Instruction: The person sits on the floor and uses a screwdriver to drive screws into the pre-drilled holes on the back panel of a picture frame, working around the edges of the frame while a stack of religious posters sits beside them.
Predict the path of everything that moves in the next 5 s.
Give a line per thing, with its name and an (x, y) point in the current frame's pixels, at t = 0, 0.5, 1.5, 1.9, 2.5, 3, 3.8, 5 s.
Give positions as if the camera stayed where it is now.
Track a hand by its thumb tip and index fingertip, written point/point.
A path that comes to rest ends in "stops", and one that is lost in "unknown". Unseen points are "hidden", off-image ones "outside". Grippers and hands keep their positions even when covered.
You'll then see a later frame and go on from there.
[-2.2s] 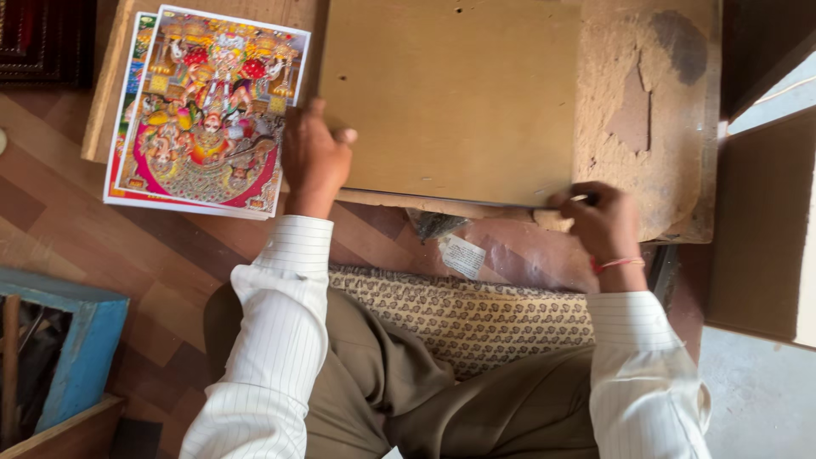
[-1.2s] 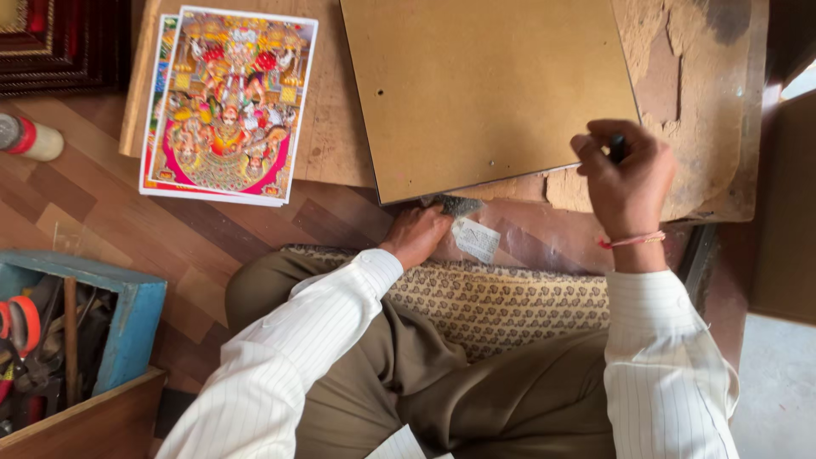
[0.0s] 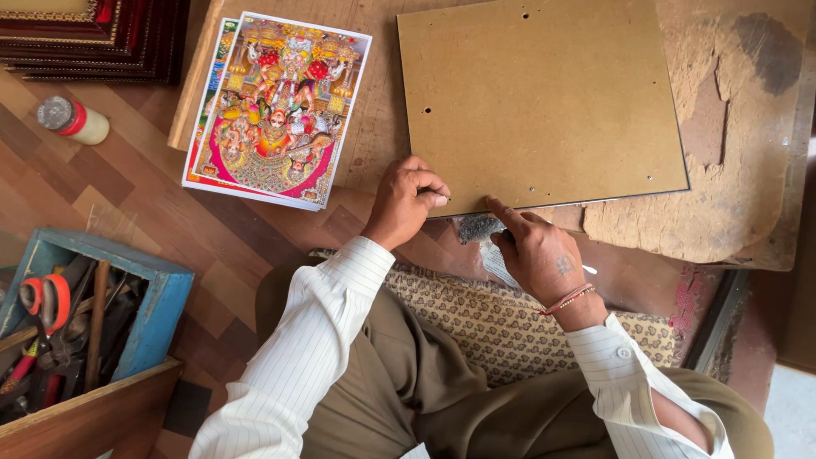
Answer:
picture frame with brown back panel: (541, 105) (537, 108) (542, 99) (540, 96) (554, 93) (546, 93) stops
black-handled screwdriver: (507, 237) (507, 237) (511, 235) (513, 234) (578, 182) (544, 164) (525, 153) (536, 156)
small metal screw: (447, 198) (447, 197) hidden hidden (494, 191) hidden hidden hidden
left hand: (440, 199)/(442, 194) (443, 200)/(443, 195) (448, 197)/(428, 195) (455, 196)/(436, 195) (486, 184)/(474, 182) (518, 175)/(517, 164) (523, 180)/(522, 171) (525, 182)/(525, 178)
right hand: (494, 238)/(488, 196) (492, 240)/(485, 198) (495, 238)/(489, 197) (497, 234)/(493, 195) (566, 172)/(585, 141) (545, 158)/(553, 109) (519, 161)/(524, 125) (518, 150)/(543, 142)

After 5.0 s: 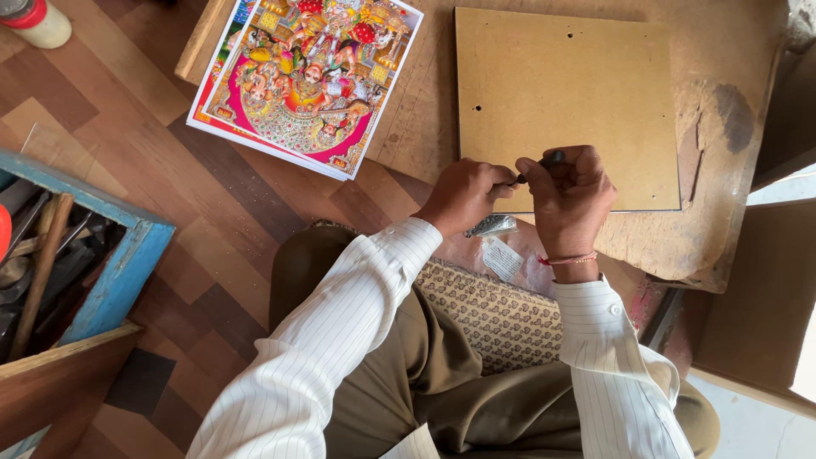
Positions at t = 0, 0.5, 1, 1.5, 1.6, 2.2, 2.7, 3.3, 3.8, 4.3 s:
right hand: (523, 158)/(547, 155) (516, 161)/(531, 143) (527, 158)/(536, 150) (535, 160)/(540, 135) (534, 159)/(541, 145) (530, 157)/(538, 145) (532, 160)/(534, 140) (536, 158)/(542, 137) (535, 158)/(550, 158) (539, 168)/(542, 157)

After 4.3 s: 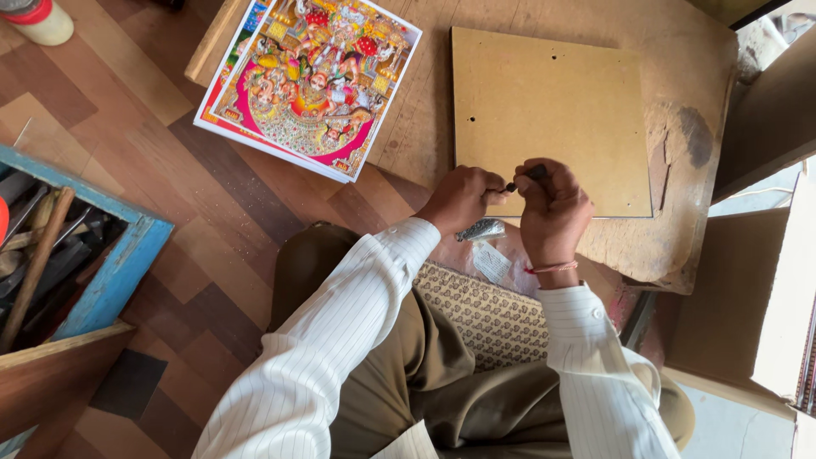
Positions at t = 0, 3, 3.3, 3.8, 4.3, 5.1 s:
picture frame with brown back panel: (551, 124) (551, 124) (515, 125) (501, 126) (509, 132) (501, 133)
black-handled screwdriver: (524, 179) outside (555, 343) (477, 269) (478, 293) (468, 296)
left hand: (507, 195)/(497, 193) (435, 226)/(432, 224) (434, 232)/(432, 232) (469, 185)/(474, 181) (471, 229)/(474, 225) (461, 228)/(465, 227)
right hand: (524, 178)/(527, 168) outside (513, 240)/(519, 224) (482, 226)/(475, 231) (487, 244)/(483, 253) (479, 242)/(475, 251)

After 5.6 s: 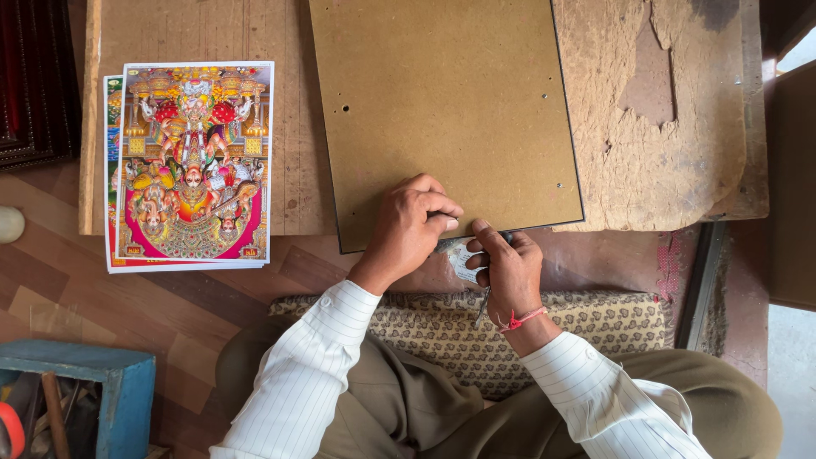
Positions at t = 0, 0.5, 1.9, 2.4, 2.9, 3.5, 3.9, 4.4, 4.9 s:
picture frame with brown back panel: (444, 102) (445, 101) (428, 83) stops
black-handled screwdriver: (490, 288) (490, 286) (567, 182) (559, 178) (553, 177) (546, 174) (540, 185) (533, 187) (533, 187)
left hand: (452, 218)/(455, 213) (454, 211)/(457, 209) (488, 185)/(489, 188) (490, 182)/(490, 183) (487, 181)/(486, 188) (481, 171)/(487, 172) (493, 180)/(492, 186) stops
right hand: (480, 224)/(480, 233) (480, 223)/(480, 232) (571, 165)/(591, 126) (551, 172)/(576, 127) (545, 171)/(568, 131) (539, 171)/(560, 124) (535, 179)/(565, 139) (536, 191)/(551, 145) (533, 189)/(541, 152)

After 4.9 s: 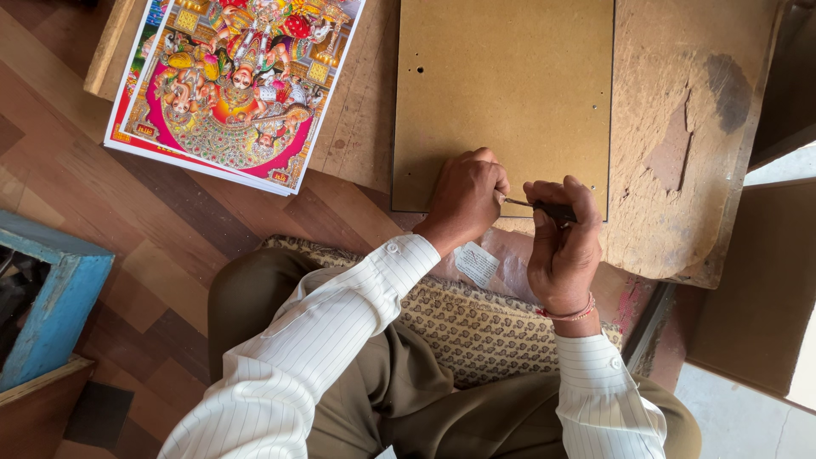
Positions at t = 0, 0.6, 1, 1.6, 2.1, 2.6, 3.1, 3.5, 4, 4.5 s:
black-handled screwdriver: (546, 209) (546, 208) (554, 204) (551, 196) (546, 191) (561, 197) (569, 198) (573, 207) (582, 210) (601, 223)
small metal screw: (502, 199) (501, 200) (504, 200) hidden hidden hidden hidden hidden (525, 205) (525, 205)
left hand: (493, 192)/(496, 200) (494, 189)/(496, 199) (495, 188)/(499, 196) (515, 200)/(518, 193) (524, 198)/(525, 193) (539, 205)/(550, 195) (538, 198)/(542, 194) (526, 198)/(541, 201) (527, 173)/(527, 151) (475, 215)/(453, 199)
right hand: (541, 212)/(568, 181) (541, 207)/(565, 185) (546, 196)/(581, 172) (553, 191)/(572, 165) (549, 185)/(565, 153) (546, 183)/(571, 171) (569, 185)/(588, 176) (551, 189)/(574, 198) (574, 214)/(582, 213) (602, 236)/(599, 222)

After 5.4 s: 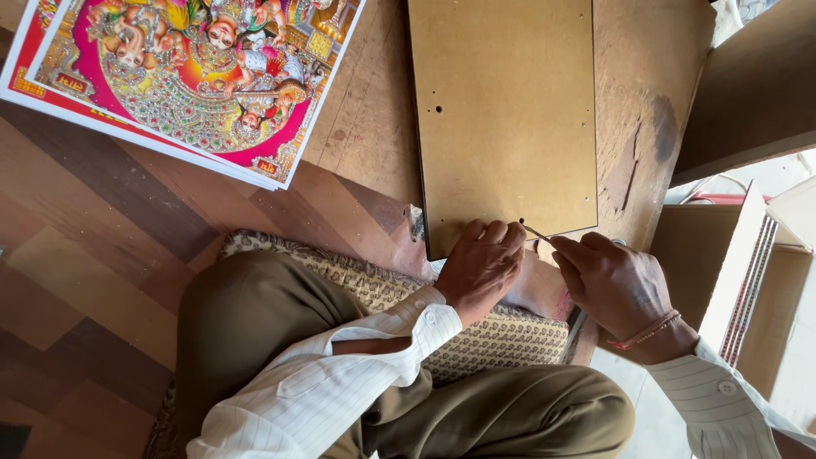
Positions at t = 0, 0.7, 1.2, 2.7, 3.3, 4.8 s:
black-handled screwdriver: (556, 244) (559, 240) (567, 248) (566, 246) (578, 249) (566, 240)
left hand: (506, 261)/(510, 236) (515, 257)/(514, 243) (517, 258)/(517, 240) (521, 259)/(525, 237) (522, 262)/(526, 237) (532, 260)/(529, 245)
right hand: (558, 257)/(556, 245) (565, 255)/(557, 241) (558, 251)/(558, 240) (563, 248)/(556, 236) (563, 251)/(563, 235) (583, 257)/(566, 245)

